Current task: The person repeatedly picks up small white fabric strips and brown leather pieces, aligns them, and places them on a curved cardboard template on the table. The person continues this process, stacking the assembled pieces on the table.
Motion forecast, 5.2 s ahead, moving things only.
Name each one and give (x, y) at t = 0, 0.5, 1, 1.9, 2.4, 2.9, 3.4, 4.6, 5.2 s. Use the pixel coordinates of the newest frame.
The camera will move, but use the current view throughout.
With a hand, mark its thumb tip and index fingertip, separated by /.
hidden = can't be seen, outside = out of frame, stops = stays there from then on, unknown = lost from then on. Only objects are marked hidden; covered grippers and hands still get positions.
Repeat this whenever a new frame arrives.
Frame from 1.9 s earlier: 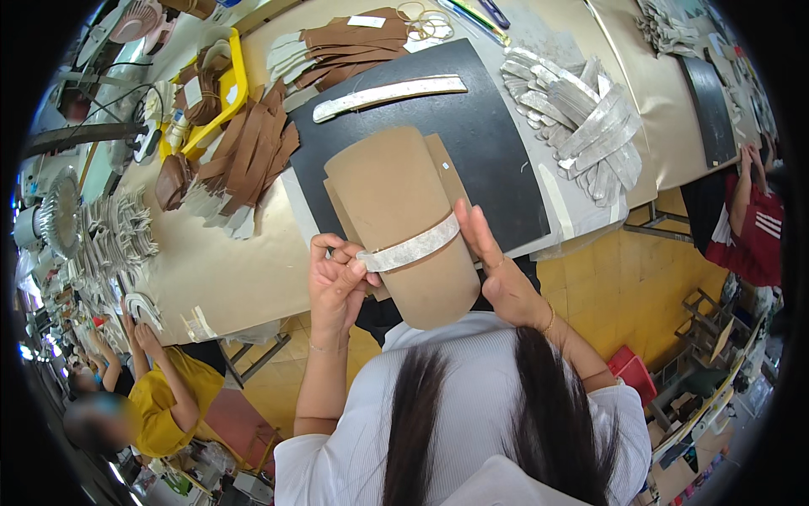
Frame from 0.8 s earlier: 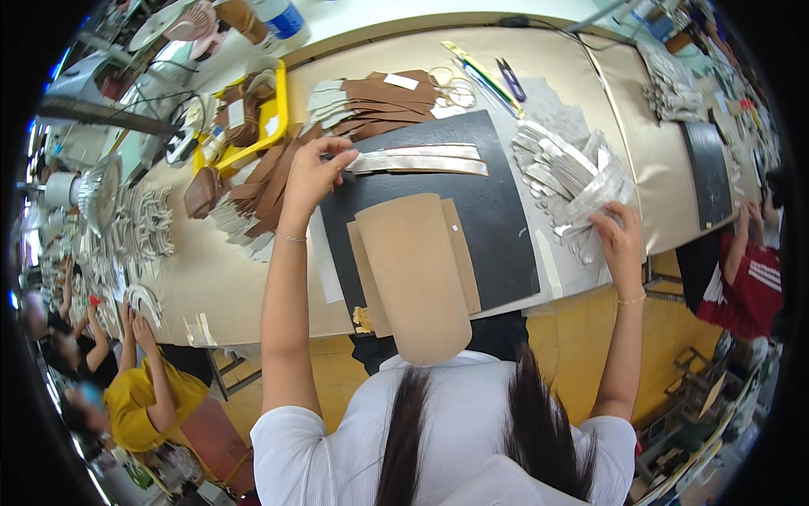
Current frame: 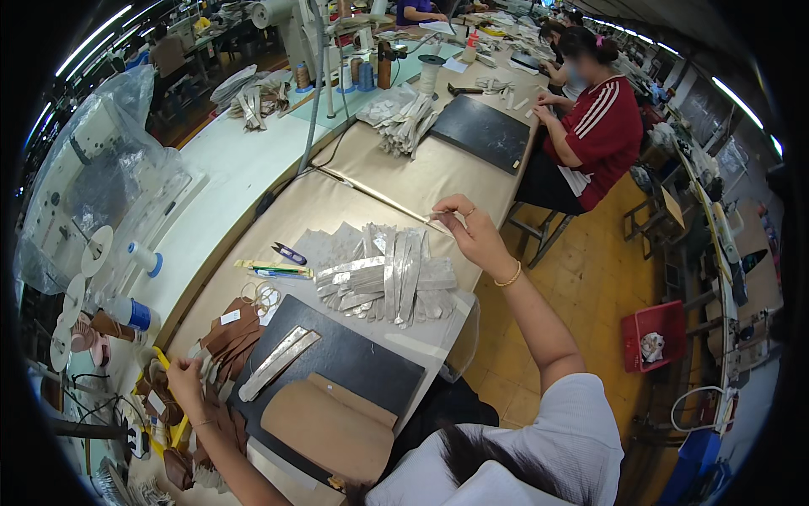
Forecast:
brown leather piece with grey tip: hidden (317, 406) (348, 425) (347, 427) (347, 429) (349, 428) (349, 438) (357, 462) (339, 422)
white fabric strip: (437, 221) (400, 236) (360, 433) (355, 432) (357, 431) (357, 433) (355, 443) (353, 455) (344, 431)
left hand: (196, 360)/(191, 365) (261, 457)/(248, 441) (300, 461)/(323, 449) (329, 460)/(326, 446) (324, 464)/(322, 452) (326, 464)/(323, 453) (320, 476)/(315, 467) (319, 483)/(312, 473) (311, 477)/(294, 468)
right hand: (443, 219)/(437, 211) (413, 248)/(392, 236) (345, 436)/(350, 426) (337, 439)/(342, 430) (343, 434)/(343, 424) (339, 434)/(345, 415) (354, 417)/(365, 414) (369, 421)/(373, 420) (350, 504)/(309, 471)

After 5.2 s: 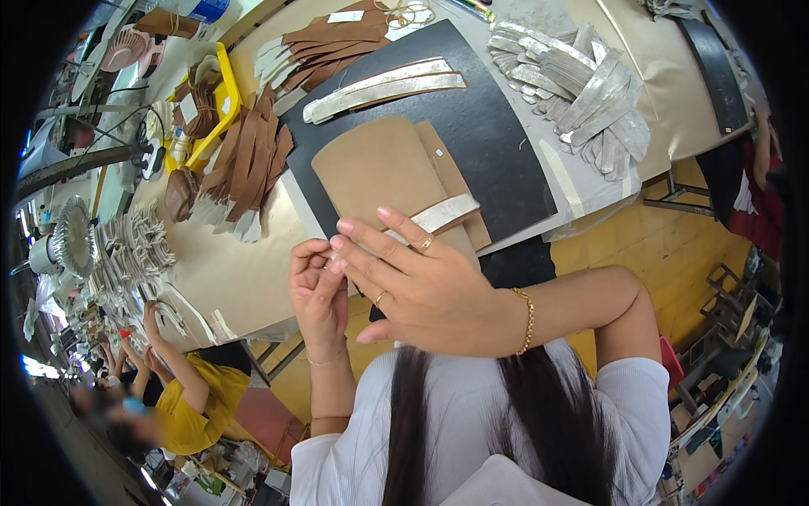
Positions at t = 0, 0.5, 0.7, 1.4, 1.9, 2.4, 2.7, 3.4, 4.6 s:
brown leather piece with grey tip: (423, 210) (410, 249) (393, 234) (389, 100) stops
white fabric strip: (421, 225) (409, 238) (394, 247) (389, 87) (380, 89) stops
brown leather piece with grey tip: hidden hidden hidden hidden hidden (313, 37) (287, 5) (423, 231) (423, 229)
white fabric strip: hidden hidden hidden hidden (636, 120) (745, 131) (709, 105) (475, 160) (496, 130)
left hand: (336, 264)/(321, 241) (353, 254)/(334, 230) (327, 260)/(324, 233) (312, 105)/(311, 97) (266, 48)/(258, 49) (264, 45)/(257, 46) (235, 44)/(237, 29) (363, 239)/(361, 225) (361, 244)/(360, 227)
right hand: (368, 335)/(342, 263) (489, 253)/(467, 183) (534, 184)/(498, 154) (608, 133)/(596, 118) (644, 128)/(642, 120) (735, 129)/(741, 120) (710, 120)/(712, 95) (491, 170)/(483, 173) (518, 139)/(503, 132)

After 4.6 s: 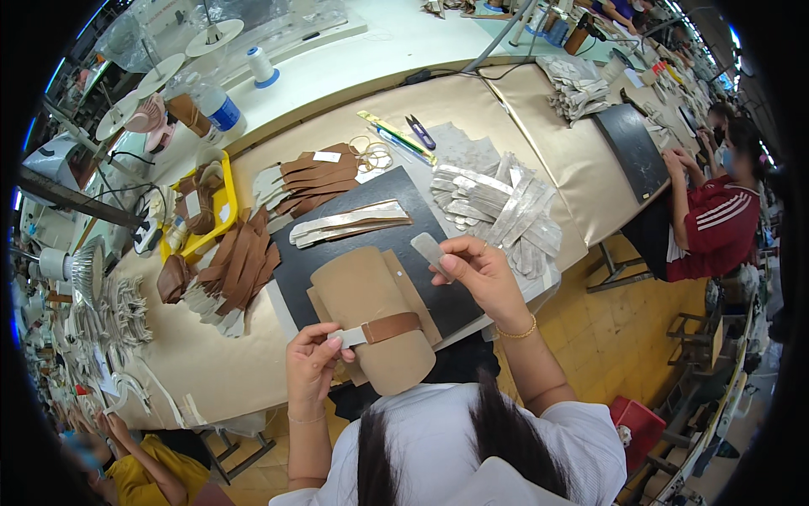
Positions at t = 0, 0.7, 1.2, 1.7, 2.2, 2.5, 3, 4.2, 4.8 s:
white fabric strip: (431, 253) (464, 311) (428, 316) (394, 286) (393, 279) (386, 315) (362, 337) (377, 337) (393, 332)
right hand: (446, 258)/(436, 255) (462, 304)/(455, 306) (436, 309)/(426, 311) (411, 287)/(412, 284) (409, 279)/(420, 273) (400, 305)/(414, 301) (368, 331)/(389, 329) (389, 330)/(401, 323) (430, 314)/(444, 311)

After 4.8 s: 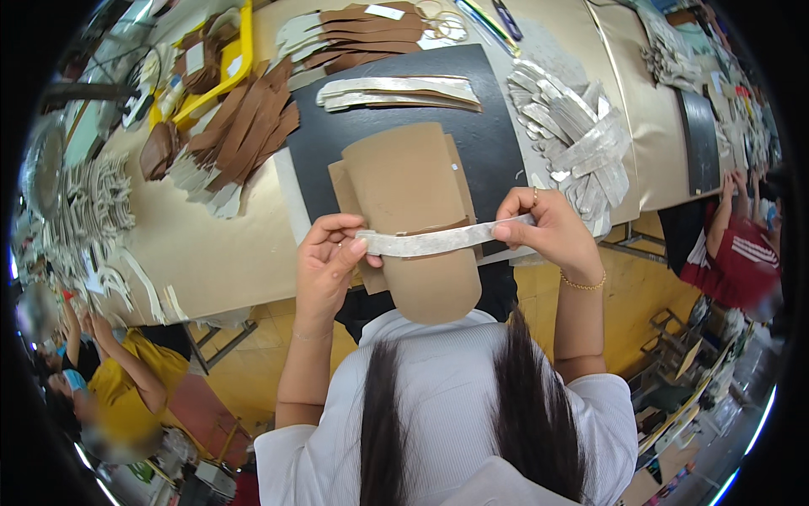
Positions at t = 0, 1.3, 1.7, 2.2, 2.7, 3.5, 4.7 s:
brown leather piece with grey tip: (427, 229) (408, 238) (417, 231) (415, 236) (528, 192) (409, 99) (401, 92)
white fabric strip: (436, 242) (408, 250) (418, 244) (416, 248) (483, 217) (410, 87) (399, 81)
white fabric strip: hidden hidden hidden hidden hidden (590, 144) (674, 159)
left hand: (360, 242)/(357, 219) (342, 249)/(330, 219) (345, 248)/(332, 227) (360, 254)/(340, 231) (397, 179)/(410, 128) (339, 72)/(334, 60) (306, 42)/(291, 38)
right hand: (490, 232)/(502, 231) (465, 241)/(460, 232) (473, 259)/(482, 194) (477, 292)/(486, 208) (573, 182)/(577, 146) (596, 164)/(593, 151) (678, 163)/(679, 161)

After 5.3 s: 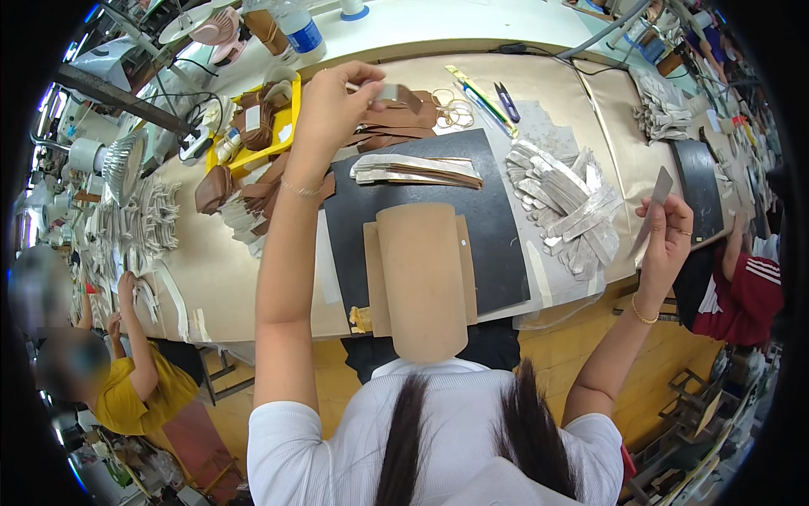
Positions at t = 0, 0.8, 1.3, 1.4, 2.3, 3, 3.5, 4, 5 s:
brown leather piece with grey tip: (398, 96) (426, 289) (430, 292) (431, 293) (437, 297) (431, 309) (413, 315) (407, 334) (446, 294)
white fabric strip: (654, 206) (424, 301) (427, 302) (425, 301) (432, 305) (429, 317) (418, 320) (412, 322) (450, 302)
left hand: (377, 86)/(379, 81) (371, 278)/(402, 285) (383, 290)/(401, 286) (392, 298)/(402, 286) (388, 298)/(398, 287) (376, 306)/(370, 291) (367, 308)/(359, 285) (362, 309)/(351, 285) (364, 309)/(348, 294)
right hand: (655, 208)/(660, 196) (432, 297)/(444, 302) (425, 296)/(439, 301) (424, 297)/(439, 301) (440, 299)/(451, 299) (463, 307)/(476, 306) (460, 294)/(468, 301) (457, 290)/(461, 297) (405, 378)/(386, 313)

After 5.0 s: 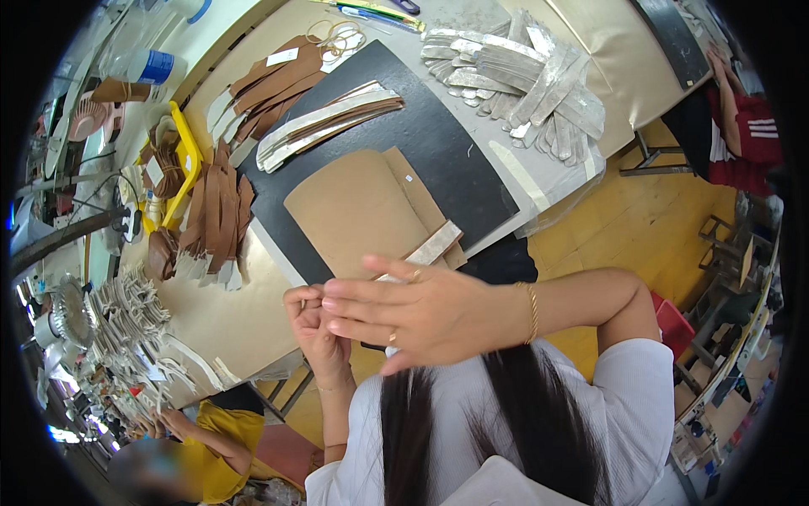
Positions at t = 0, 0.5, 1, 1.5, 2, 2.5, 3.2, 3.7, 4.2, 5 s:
brown leather piece with grey tip: (418, 244) (408, 285) (343, 121) (322, 137) stops
white fabric strip: (422, 256) (410, 295) (339, 112) (318, 128) stops
brown leather piece with grey tip: hidden hidden hidden hidden (259, 80) (235, 55) (401, 267) (372, 268) (382, 266) (396, 261)
white fabric strip: hidden hidden hidden hidden (581, 72) (655, 29) (560, 170) (376, 281) (383, 277) (392, 275)
left hand: (333, 305)/(312, 294) (334, 310)/(331, 292) (255, 136)/(260, 122) (225, 139)/(220, 131) (232, 113)/(219, 119) (207, 88)/(200, 98) (343, 288)/(351, 270) (323, 272)/(362, 264) (361, 289)/(364, 263) (353, 289)/(355, 266)
right hand: (400, 368)/(340, 317) (501, 241)/(482, 168) (567, 137)/(558, 111) (563, 100)/(540, 88) (596, 77)/(589, 63) (660, 27)/(660, 17) (586, 177)/(586, 162) (392, 275)/(413, 270) (395, 277)/(412, 266) (408, 266)/(437, 252)

